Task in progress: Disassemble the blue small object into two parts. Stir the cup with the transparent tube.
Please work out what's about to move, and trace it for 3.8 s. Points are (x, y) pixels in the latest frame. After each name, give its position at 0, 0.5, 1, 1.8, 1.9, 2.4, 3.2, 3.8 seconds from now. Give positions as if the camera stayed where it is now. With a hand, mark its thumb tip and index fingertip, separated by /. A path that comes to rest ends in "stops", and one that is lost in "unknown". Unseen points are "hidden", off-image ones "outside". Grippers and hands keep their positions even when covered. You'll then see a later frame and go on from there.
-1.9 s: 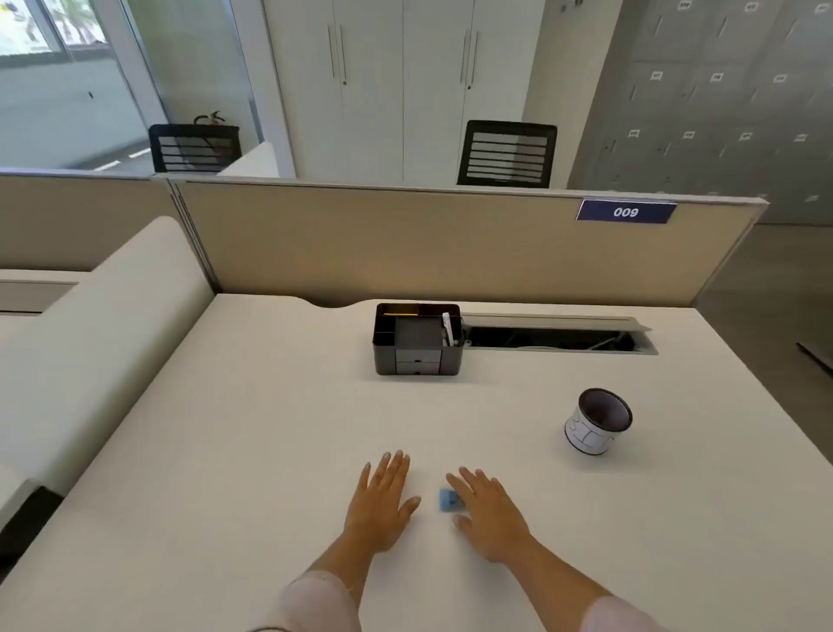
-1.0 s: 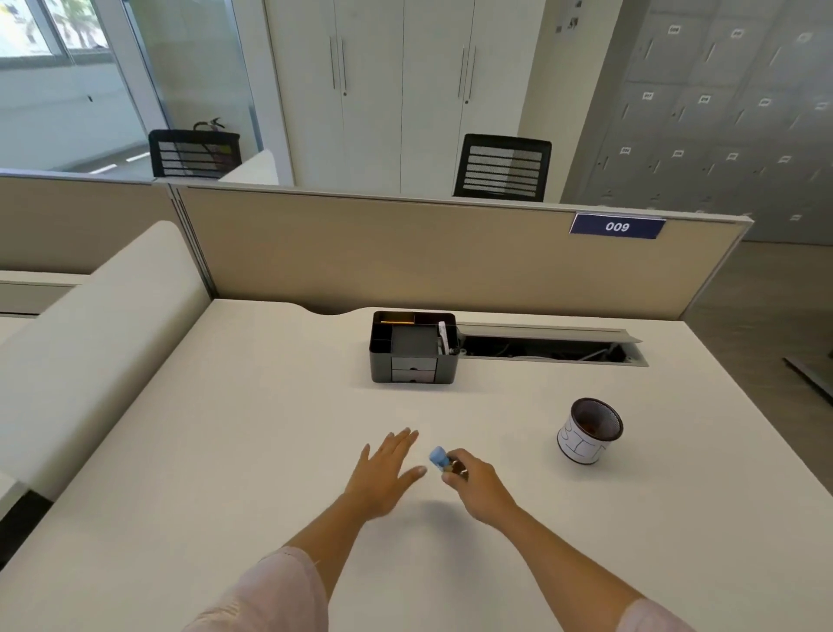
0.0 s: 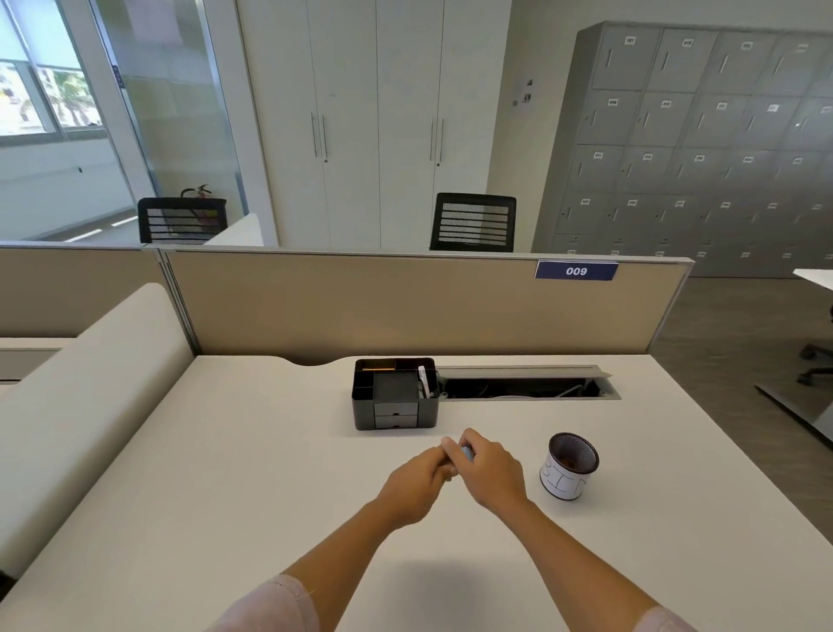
small blue lid: (467, 452) (467, 437) (466, 421) (456, 551) (446, 553) (408, 565) (408, 565) hidden
small transparent tube: (437, 469) (430, 461) (423, 453) (405, 491) (404, 494) (406, 507) (474, 435) (590, 412)
left hand: (450, 460)/(463, 462) (426, 427)/(433, 467) (413, 437)/(420, 469) (417, 497)/(406, 508) (417, 499)/(406, 510) (420, 512)/(412, 519) (486, 438)/(493, 432) (553, 442)/(549, 414)
right hand: (449, 437)/(463, 459) (445, 424)/(448, 460) (476, 403)/(481, 439) (449, 539)/(463, 548) (451, 544)/(463, 550) (448, 554)/(453, 555) (478, 442)/(461, 441) (603, 422)/(595, 424)

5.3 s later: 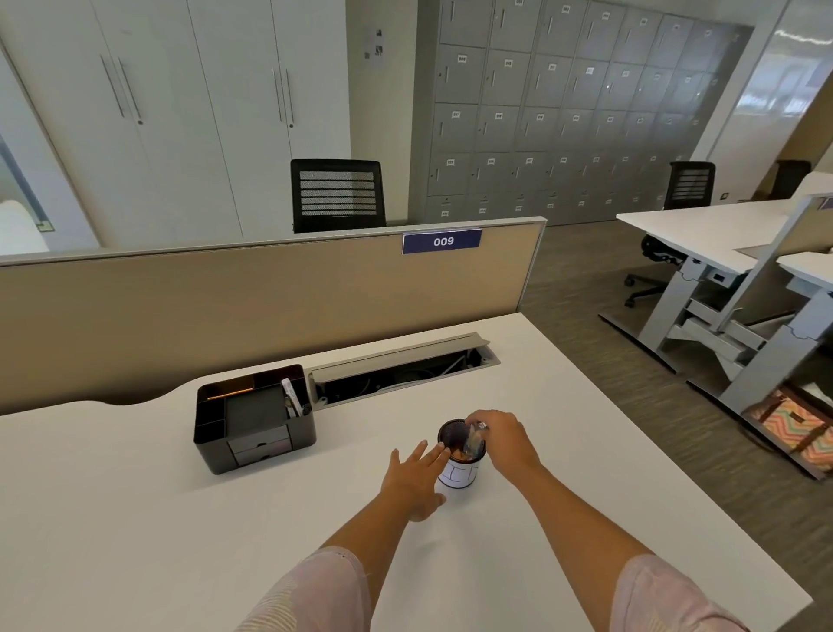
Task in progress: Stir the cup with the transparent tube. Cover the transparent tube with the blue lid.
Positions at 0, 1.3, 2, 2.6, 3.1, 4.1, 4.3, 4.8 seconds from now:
small transparent tube: (475, 438) (461, 431) (465, 440) (468, 444) (466, 446) (363, 528) (349, 559) (336, 581)
left hand: (444, 492)/(446, 444) (435, 482)/(438, 437) (435, 487)/(438, 439) (434, 487)/(437, 440) (435, 490)/(437, 441) (327, 579)/(325, 553) outside/(319, 594) (302, 624)/(301, 611)
right hand: (486, 431)/(468, 424) (471, 427)/(457, 413) (471, 437)/(467, 438) (462, 441)/(469, 421) (466, 439)/(474, 420) (379, 516)/(382, 509) (366, 550)/(365, 547) (354, 576)/(353, 569)

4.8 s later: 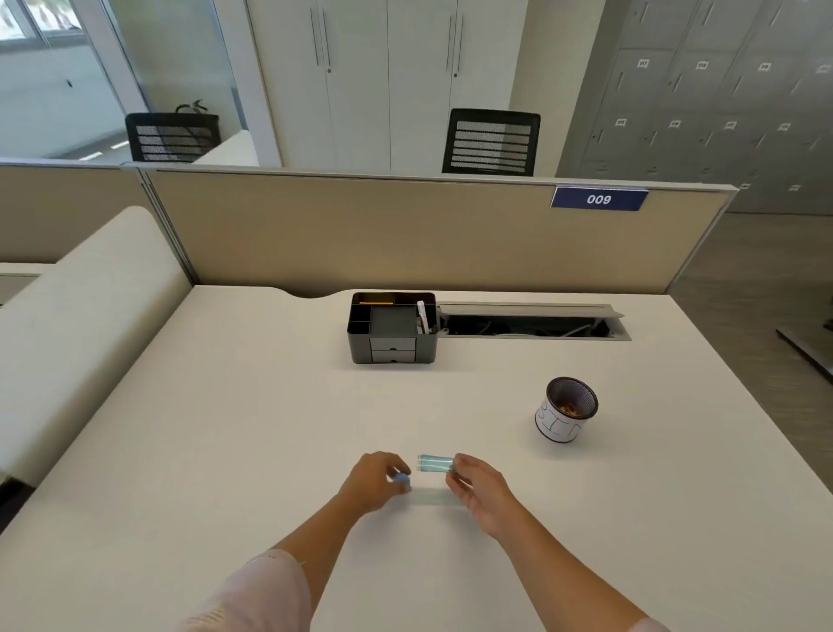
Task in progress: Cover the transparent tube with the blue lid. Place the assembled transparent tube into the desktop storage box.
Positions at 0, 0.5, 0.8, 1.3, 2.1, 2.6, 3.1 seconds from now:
small blue lid: (401, 480) (406, 437) (402, 430) (410, 424) (405, 406) (400, 398) (394, 372)
small transparent tube: (437, 464) (430, 443) (430, 437) (429, 428) (422, 412) (416, 403) (408, 371)
left hand: (406, 484)/(407, 476) (403, 425)/(408, 433) (397, 417)/(404, 429) (399, 408)/(415, 420) (407, 400)/(420, 393) (398, 393)/(411, 388) (372, 388)/(364, 365)
right hand: (453, 465)/(452, 461) (448, 452)/(444, 442) (447, 445)/(443, 435) (447, 432)/(443, 421) (443, 402)/(431, 418) (434, 391)/(426, 412) (418, 366)/(421, 370)

